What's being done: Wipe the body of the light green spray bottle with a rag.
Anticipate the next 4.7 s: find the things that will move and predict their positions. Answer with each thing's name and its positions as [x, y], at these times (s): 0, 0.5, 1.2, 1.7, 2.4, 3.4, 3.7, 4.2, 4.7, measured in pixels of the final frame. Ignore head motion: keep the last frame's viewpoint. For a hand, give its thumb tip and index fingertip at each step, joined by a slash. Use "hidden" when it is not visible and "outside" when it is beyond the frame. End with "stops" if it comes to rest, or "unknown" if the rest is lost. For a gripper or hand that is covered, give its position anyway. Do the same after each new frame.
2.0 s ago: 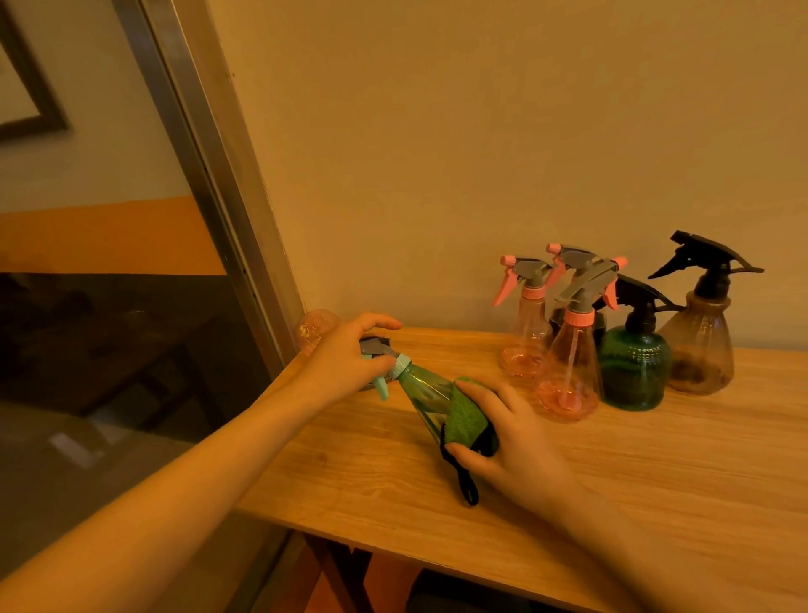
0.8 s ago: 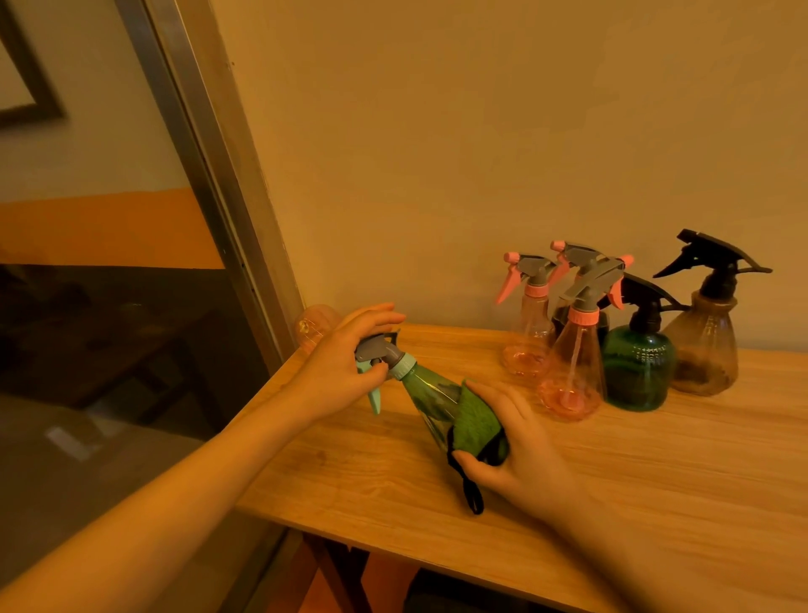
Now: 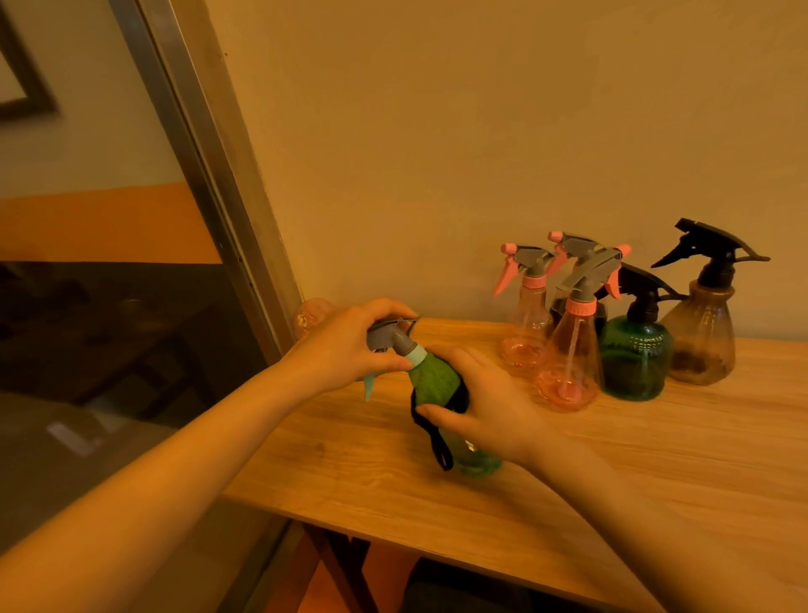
light green spray bottle: [432, 383] [420, 396] [421, 381] [423, 408] [438, 409] [437, 382] [414, 366] [395, 344] [405, 347]
green rag with black trim: [437, 392] [461, 418] [445, 392] [485, 423] [500, 426] [499, 400] [476, 382] [440, 370] [530, 427]
left hand: [414, 363]/[419, 316] [390, 370]/[396, 320] [405, 368]/[417, 320] [382, 403]/[372, 367] [418, 422]/[430, 376] [436, 422]/[436, 350] [419, 422]/[420, 340] [407, 415]/[390, 330] [406, 385]/[403, 322]
right hand: [418, 405]/[422, 340] [436, 439]/[440, 368] [421, 407]/[424, 349] [458, 446]/[468, 371] [476, 445]/[479, 383] [477, 415]/[487, 346] [452, 404]/[465, 330] [414, 378]/[421, 322] [519, 428]/[511, 381]

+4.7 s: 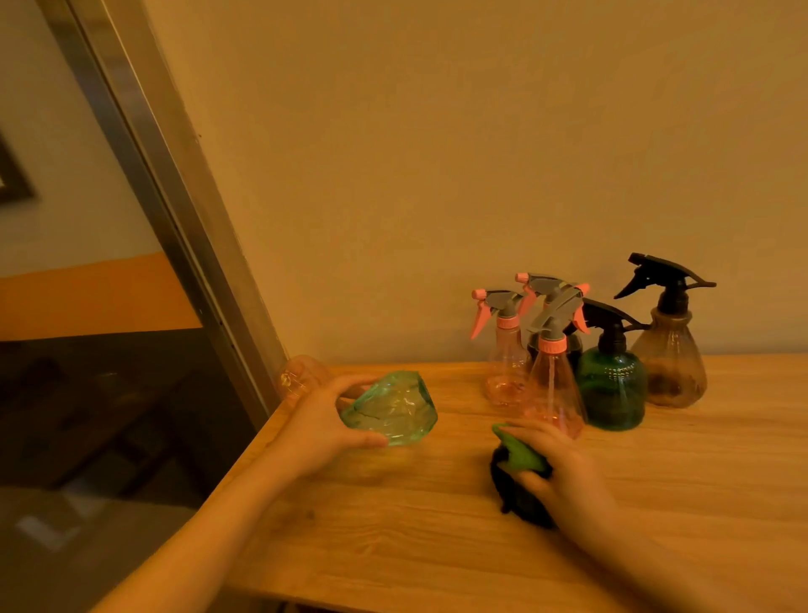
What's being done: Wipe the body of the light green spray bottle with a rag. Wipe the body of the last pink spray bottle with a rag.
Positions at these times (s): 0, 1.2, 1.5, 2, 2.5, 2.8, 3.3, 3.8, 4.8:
light green spray bottle: [383, 409] [427, 364] [435, 368] [429, 369] [428, 353] [425, 359] [444, 356] stops
green rag with black trim: [519, 471] [542, 465] [544, 469] [546, 468] [543, 471] [543, 471] [543, 471] [535, 472] [534, 478]
rounded pink spray bottle: [303, 379] [303, 379] [303, 379] [303, 379] [303, 379] [303, 379] [303, 379] [333, 389] [330, 473]
left hand: [392, 441]/[384, 377] [417, 374]/[441, 339] [428, 371]/[460, 348] [443, 371]/[455, 358] [434, 397]/[434, 388] [423, 379]/[406, 353] [430, 367]/[421, 351] [317, 407]/[333, 372] [346, 479]/[359, 421]
right hand: [509, 473]/[495, 426] [524, 464]/[519, 428] [526, 466]/[520, 430] [532, 464]/[520, 430] [529, 466]/[521, 431] [529, 467]/[520, 431] [529, 468]/[521, 430] [530, 470]/[515, 432] [524, 475]/[512, 439]

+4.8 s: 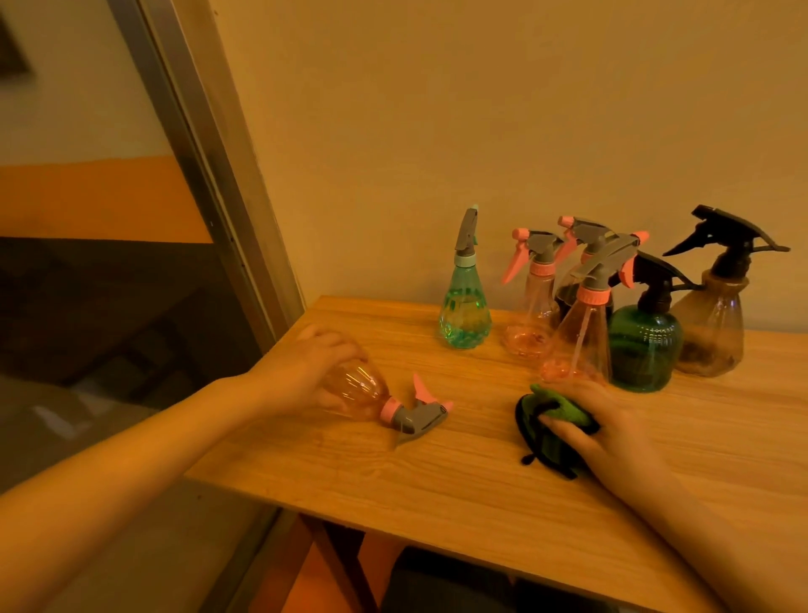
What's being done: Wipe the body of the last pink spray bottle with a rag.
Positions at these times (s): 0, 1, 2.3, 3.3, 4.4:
green rag with black trim: [552, 426] [542, 422] [507, 411] [504, 387] [484, 393]
rounded pink spray bottle: [364, 391] [408, 373] [404, 360] [404, 356] [414, 358]
left hand: [357, 406]/[374, 351] [397, 388]/[393, 327] [397, 383]/[380, 327] [396, 384]/[376, 325] [412, 405]/[390, 332]
right hand: [542, 422]/[534, 386] [529, 426]/[526, 378] [499, 420]/[475, 384] [497, 394]/[487, 348] [472, 395]/[471, 374]

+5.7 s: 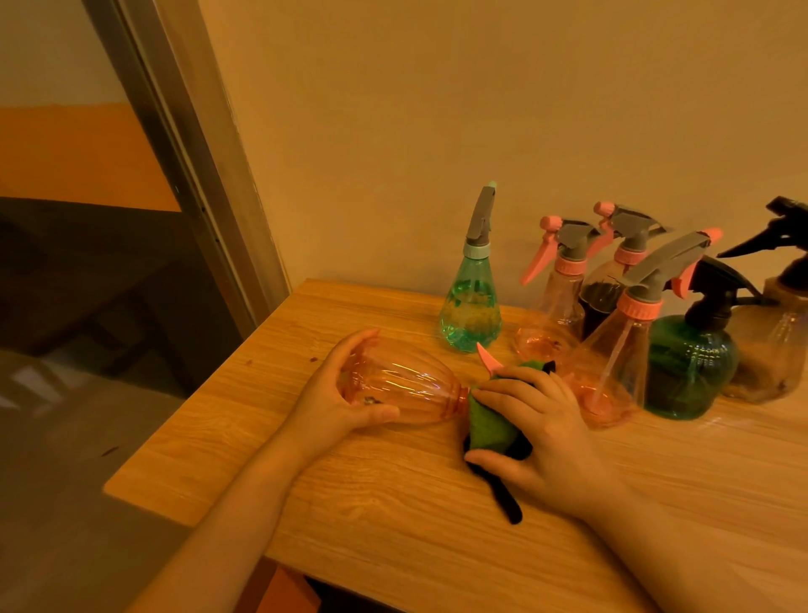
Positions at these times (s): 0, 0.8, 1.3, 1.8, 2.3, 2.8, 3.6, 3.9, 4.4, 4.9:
green rag with black trim: [496, 426] [496, 425] [509, 425] [508, 427] [519, 416] [529, 404] [516, 414] [520, 409] stops
rounded pink spray bottle: [413, 386] [411, 386] [410, 382] [403, 379] [400, 384] [391, 386] [397, 381] [400, 380] [398, 379] [406, 376]
left hand: [401, 416]/[380, 329] [406, 417]/[382, 329] [391, 390]/[368, 316] [386, 386]/[364, 319] [376, 394]/[363, 335] [348, 356]/[357, 349] [389, 411]/[343, 318] [388, 424]/[359, 325] [385, 398]/[359, 324] [398, 401]/[368, 332]
right hand: [466, 449]/[470, 391] [476, 414]/[470, 395] [493, 410]/[486, 384] [486, 449]/[475, 418] [504, 423]/[499, 380] [513, 405]/[518, 371] [499, 412]/[503, 376] [504, 406]/[508, 371] [505, 407]/[510, 360] [512, 400]/[509, 367]

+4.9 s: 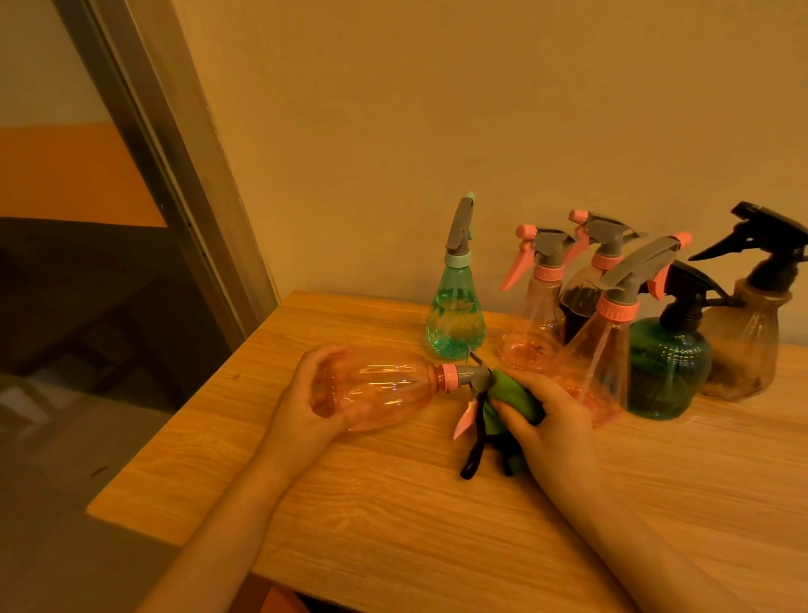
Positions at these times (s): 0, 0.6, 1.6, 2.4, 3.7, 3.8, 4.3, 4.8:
green rag with black trim: [506, 409] [500, 414] [455, 412] [450, 408] [466, 413] [457, 416] [479, 446] [487, 455]
right hand: [496, 405]/[491, 373] [494, 398]/[486, 372] [437, 406]/[436, 373] [425, 427]/[438, 394] [463, 402]/[451, 370] [450, 404]/[438, 368] [469, 443]/[451, 405] [479, 473]/[454, 436]

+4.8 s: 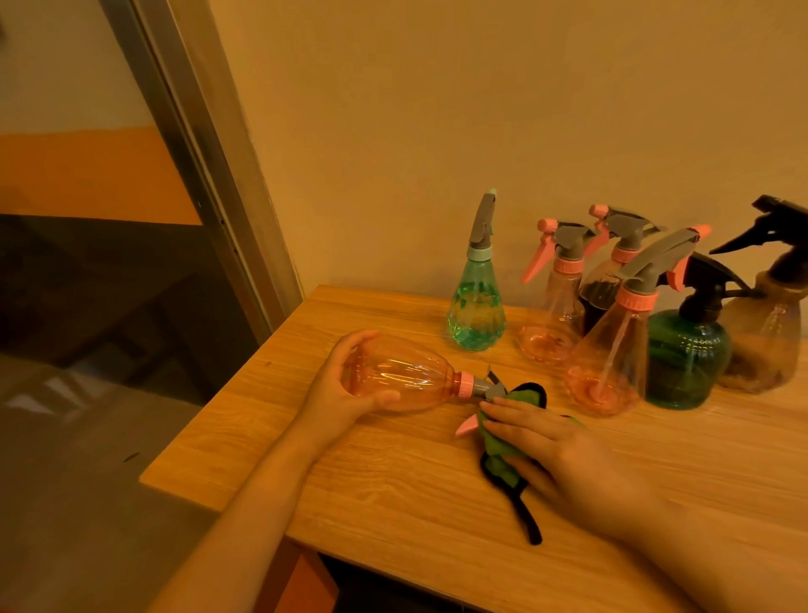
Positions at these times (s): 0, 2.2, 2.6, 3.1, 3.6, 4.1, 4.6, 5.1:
green rag with black trim: [508, 437] [565, 424] [559, 425] [549, 436] [542, 442] [543, 439] [544, 434] [546, 430]
rounded pink spray bottle: [408, 375] [426, 444] [424, 439] [443, 426] [421, 431] [431, 410] [426, 410] [442, 404]
left hand: [400, 393]/[379, 328] [438, 449]/[459, 399] [396, 462]/[447, 387] [462, 442]/[462, 370] [398, 456]/[417, 388] [402, 458]/[399, 355] [381, 420]/[371, 352] [390, 386]/[393, 313]
right hand: [501, 453]/[476, 419] [564, 413]/[553, 378] [551, 418]/[547, 385] [542, 438]/[528, 404] [548, 458]/[514, 410] [547, 450]/[521, 399] [554, 444]/[525, 394] [556, 436]/[529, 397]

